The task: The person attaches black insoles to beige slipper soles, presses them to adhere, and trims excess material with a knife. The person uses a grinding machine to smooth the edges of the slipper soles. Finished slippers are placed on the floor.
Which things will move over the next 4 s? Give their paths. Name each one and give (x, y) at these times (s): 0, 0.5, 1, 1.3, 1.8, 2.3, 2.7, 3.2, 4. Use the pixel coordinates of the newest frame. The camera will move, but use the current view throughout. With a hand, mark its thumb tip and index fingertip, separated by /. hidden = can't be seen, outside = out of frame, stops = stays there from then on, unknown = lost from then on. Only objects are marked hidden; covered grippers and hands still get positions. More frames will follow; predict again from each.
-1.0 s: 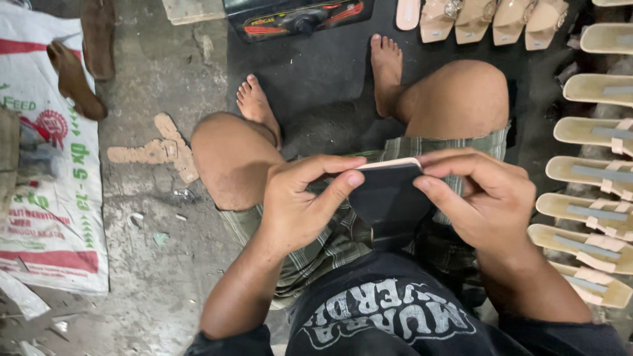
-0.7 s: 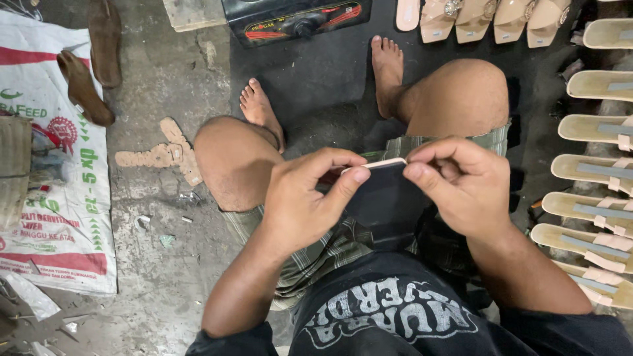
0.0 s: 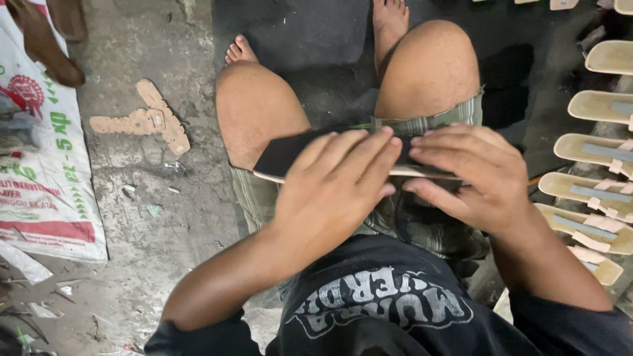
beige slipper with black sole: (361, 155) (358, 158) (381, 160) (391, 160) (397, 153) (588, 234) (470, 235) (407, 202) (413, 181)
left hand: (386, 192)/(387, 146) (381, 184)/(396, 150) (394, 182)/(402, 151) (396, 179)/(404, 153) (394, 172)/(398, 149) (521, 248)/(564, 215) (413, 279)/(411, 250) (369, 272)/(348, 233) (384, 239)/(370, 208)
right hand: (413, 180)/(424, 154) (407, 184)/(417, 164) (440, 185)/(447, 165) (455, 188)/(456, 169) (479, 186)/(459, 166) outside (454, 355)/(443, 298) (389, 272)/(380, 228) (391, 219)/(392, 193)

